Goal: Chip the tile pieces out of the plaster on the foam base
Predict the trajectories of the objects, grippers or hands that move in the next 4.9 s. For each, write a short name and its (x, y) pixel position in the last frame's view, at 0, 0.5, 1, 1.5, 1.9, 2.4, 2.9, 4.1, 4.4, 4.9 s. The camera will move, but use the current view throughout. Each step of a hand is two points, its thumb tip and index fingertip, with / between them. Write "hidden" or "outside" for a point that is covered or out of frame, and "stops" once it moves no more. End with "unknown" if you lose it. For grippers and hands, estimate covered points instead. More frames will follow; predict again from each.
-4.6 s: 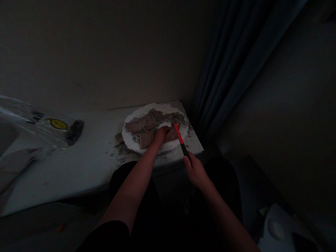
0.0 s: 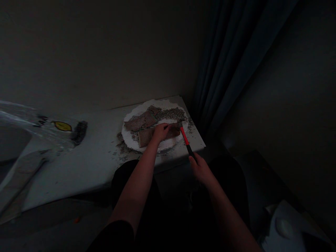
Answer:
hammer with red and black handle: (186, 141) (186, 140) (186, 141) (185, 140) (184, 138) (181, 134) stops

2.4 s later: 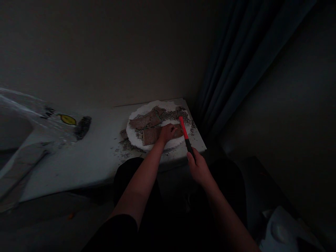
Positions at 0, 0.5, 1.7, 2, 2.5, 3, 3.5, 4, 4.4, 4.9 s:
hammer with red and black handle: (186, 136) (186, 137) (188, 137) (185, 137) (186, 137) (185, 137) (184, 141) (189, 143) stops
left hand: (176, 130)/(175, 131) (176, 130)/(175, 131) (176, 130)/(175, 131) (176, 130)/(175, 131) (176, 131)/(175, 132) (169, 128)/(171, 124) (160, 127)/(160, 122) (135, 153)/(133, 153) (143, 157)/(140, 153) (155, 135)/(156, 134)
right hand: (187, 155)/(185, 151) (189, 154)/(186, 150) (189, 155)/(187, 150) (187, 155)/(185, 151) (188, 156)/(186, 150) (187, 155)/(185, 151) (187, 157)/(184, 154) (191, 157)/(190, 159) stops

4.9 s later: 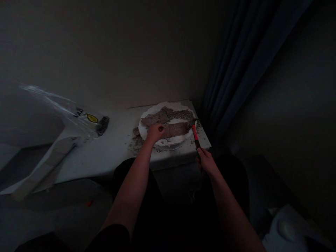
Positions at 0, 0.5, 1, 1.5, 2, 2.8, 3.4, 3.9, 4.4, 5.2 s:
hammer with red and black handle: (196, 137) (202, 135) (201, 135) (201, 135) (201, 136) (200, 130) (191, 131) (190, 133) (191, 133) (195, 136)
left hand: (163, 130)/(164, 129) (183, 125)/(183, 125) (182, 124)/(182, 126) (183, 124)/(182, 126) (183, 125)/(183, 127) (183, 125)/(182, 127) (184, 126)/(183, 127) (184, 126)/(183, 127) (179, 126)/(180, 124) (184, 124)/(185, 124)
right hand: (197, 148)/(195, 151) (203, 146)/(200, 149) (202, 146)/(200, 150) (202, 146)/(200, 151) (202, 146)/(200, 150) (201, 144)/(198, 146) (193, 146)/(190, 144) (192, 146)/(190, 144) (193, 147)/(191, 145) (197, 148)/(194, 148)

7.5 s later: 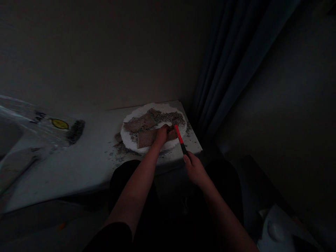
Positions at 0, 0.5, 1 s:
left hand: (173, 130)/(172, 132) (162, 129)/(164, 124) (146, 135)/(147, 131)

